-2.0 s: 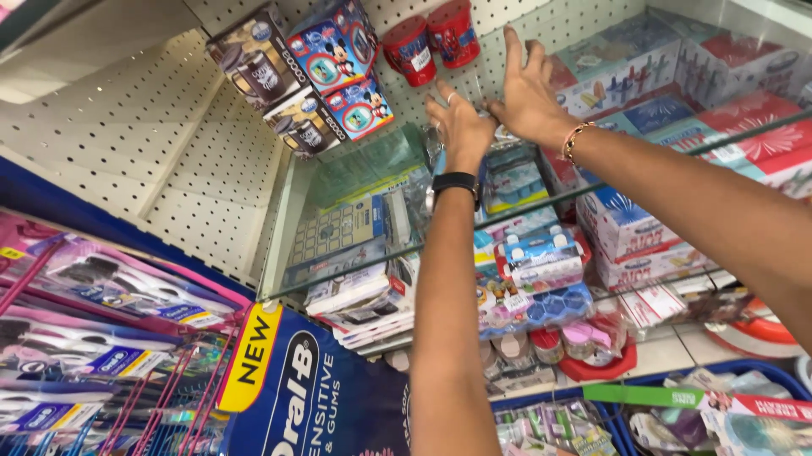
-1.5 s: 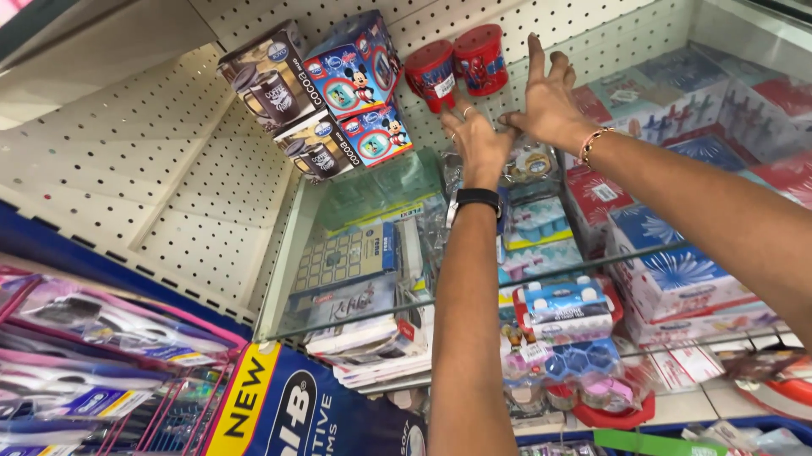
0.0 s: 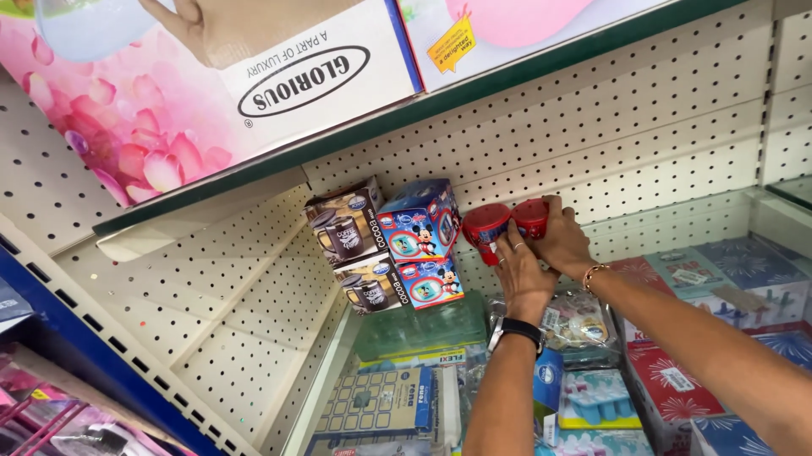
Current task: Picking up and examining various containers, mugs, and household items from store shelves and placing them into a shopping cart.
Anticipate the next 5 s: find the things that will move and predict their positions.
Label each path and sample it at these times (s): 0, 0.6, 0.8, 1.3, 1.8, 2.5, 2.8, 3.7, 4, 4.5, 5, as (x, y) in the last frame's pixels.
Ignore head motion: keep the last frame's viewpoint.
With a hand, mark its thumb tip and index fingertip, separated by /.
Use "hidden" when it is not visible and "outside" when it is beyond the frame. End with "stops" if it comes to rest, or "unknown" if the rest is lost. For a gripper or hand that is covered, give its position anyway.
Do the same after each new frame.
red Spider-Man mug with lid: (532, 219) (561, 256) (569, 287) (617, 445) outside outside hidden hidden hidden hidden hidden
left hand: (560, 270)/(507, 220) (574, 288)/(527, 231) (584, 325)/(532, 259) outside/(551, 375) outside/(562, 386) outside unknown
right hand: (520, 238)/(547, 199) (559, 285)/(583, 225) (563, 319)/(588, 251) outside/(626, 357) outside/(645, 366) outside unknown

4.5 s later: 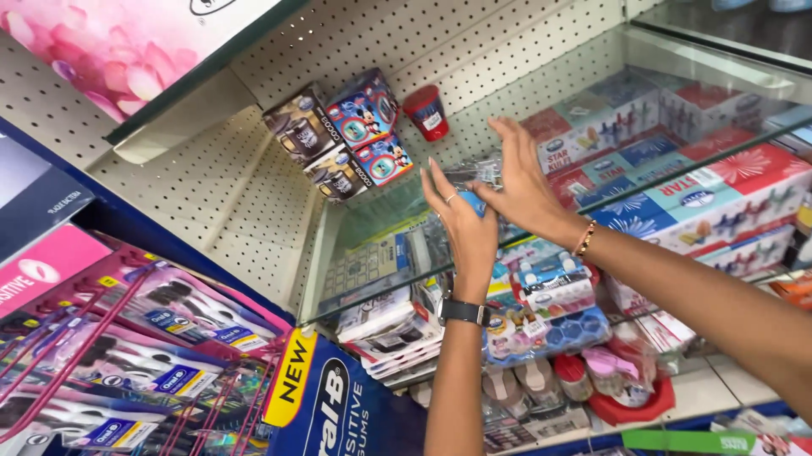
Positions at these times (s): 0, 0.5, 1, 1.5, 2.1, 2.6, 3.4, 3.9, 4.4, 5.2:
red Spider-Man mug with lid: (428, 113) (428, 113) (428, 113) (428, 113) (428, 113) (413, 120) (418, 124) (437, 146) (457, 187) (476, 225)
left hand: (489, 193)/(429, 161) (489, 210)/(444, 164) (489, 210)/(445, 161) (466, 172)/(417, 145) (439, 151)/(396, 123) (431, 146)/(390, 122) (439, 147)/(387, 119) (456, 169)/(403, 137) (485, 220)/(416, 176) (503, 265)/(427, 215)
right hand: (470, 182)/(494, 116) (478, 204)/(480, 140) (479, 202)/(485, 140) (455, 169)/(463, 114) (436, 148)/(441, 98) (418, 141)/(419, 94) (415, 144)/(429, 103) (438, 168)/(447, 120) (451, 212)/(464, 154) (469, 257)/(485, 181)

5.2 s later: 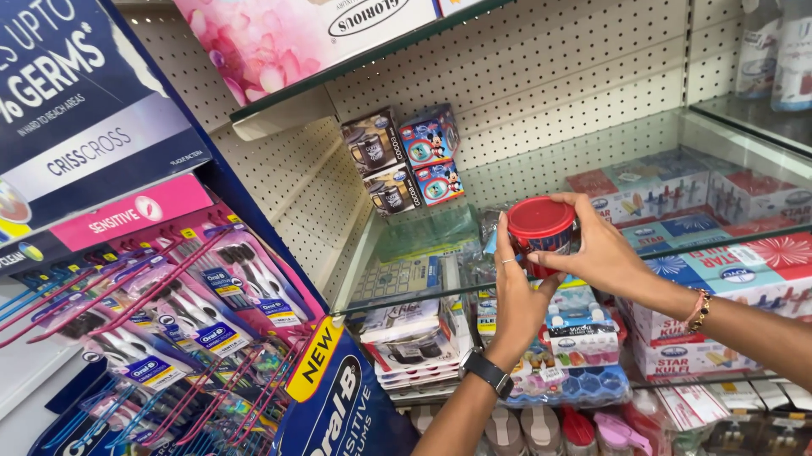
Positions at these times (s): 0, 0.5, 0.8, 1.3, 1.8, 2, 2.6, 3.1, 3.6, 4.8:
red Spider-Man mug with lid: (542, 234) (558, 250) (654, 324) outside outside outside hidden hidden hidden hidden
left hand: (562, 276)/(500, 215) (571, 290)/(518, 232) (649, 362)/(613, 306) outside outside outside outside (759, 421)/(691, 362) (572, 354)/(515, 312) (511, 326)/(466, 277)
right hand: (533, 260)/(558, 196) (552, 280)/(581, 213) (660, 361)/(714, 289) outside outside outside outside (743, 392)/outside (556, 329)/(592, 280) (498, 298)/(528, 247)

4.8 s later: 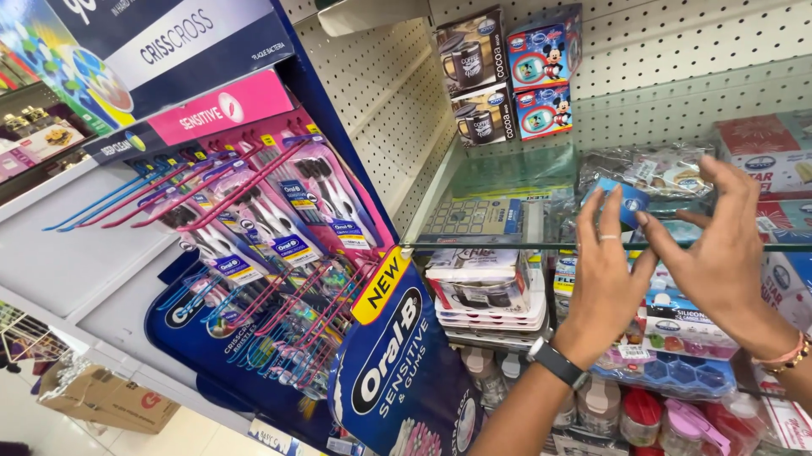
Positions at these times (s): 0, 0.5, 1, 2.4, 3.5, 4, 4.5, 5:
blue Mickey Mouse mug box: (543, 51) (543, 51) (535, 58) (553, 66) (563, 175) (567, 177) (621, 191) (706, 267)
left hand: (658, 247)/(614, 186) (559, 127)/(521, 77) (536, 86)/(488, 43) (552, 114)/(497, 68) (584, 220)/(507, 172) (605, 225)/(524, 177) (628, 251)/(556, 178) (666, 339)/(616, 240)
right hand: (642, 217)/(705, 158) (547, 119)/(591, 48) (535, 82)/(559, 3) (550, 104)/(570, 38) (604, 134)/(628, 108) (612, 142)/(615, 135) (674, 164)/(678, 161) (783, 293)/(806, 249)

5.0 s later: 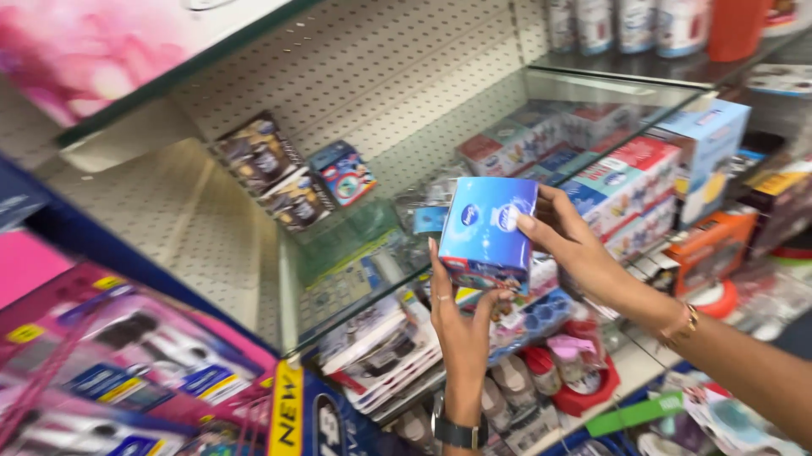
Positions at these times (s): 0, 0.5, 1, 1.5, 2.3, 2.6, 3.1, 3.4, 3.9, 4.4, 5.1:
blue Mickey Mouse mug box: (488, 231) outside outside outside outside stops
blue Mickey Mouse mug box: (343, 174) (343, 174) (343, 174) (343, 174) (343, 174) (343, 174) (343, 174) (343, 174) (305, 182) (300, 176) (300, 176)
left hand: (499, 289)/(431, 243) (796, 359)/(748, 276) outside outside (794, 337)/(727, 278) (609, 283)/(553, 244) (376, 199)/(322, 175) (322, 189)/(271, 177) (316, 202)/(276, 187) (304, 197)/(268, 189) (313, 201)/(265, 191)
right hand: (526, 220)/(521, 191) outside outside outside (803, 312)/outside (614, 273)/(626, 232) (367, 192)/(370, 143) (319, 190)/(318, 147) (315, 203)/(306, 162) (287, 199)/(278, 158) (278, 198)/(282, 166)

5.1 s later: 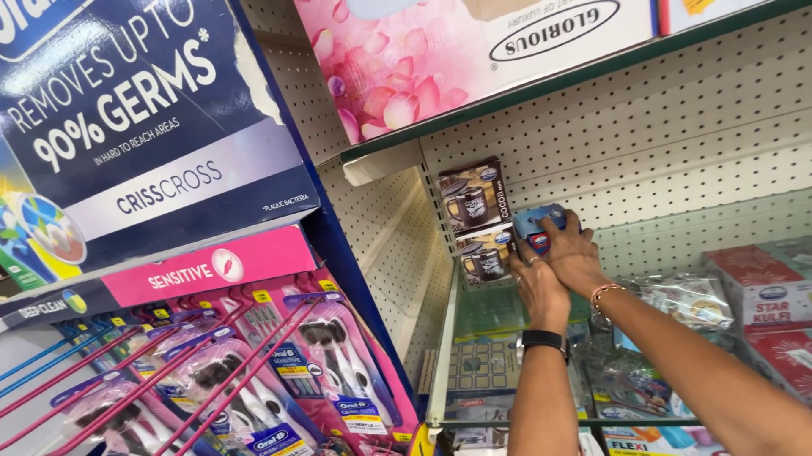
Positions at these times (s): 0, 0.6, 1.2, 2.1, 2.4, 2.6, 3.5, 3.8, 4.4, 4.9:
blue Mickey Mouse mug box: (540, 231) (570, 251) (609, 305) (610, 319) (683, 335) outside hidden hidden hidden hidden
left hand: (564, 270)/(517, 240) (596, 300)/(550, 244) (662, 365)/(589, 306) (694, 402)/(572, 311) outside/(674, 339) outside unknown
right hand: (526, 253)/(542, 220) (579, 293)/(584, 244) (654, 378)/(647, 313) (680, 402)/(685, 328) outside outside unknown

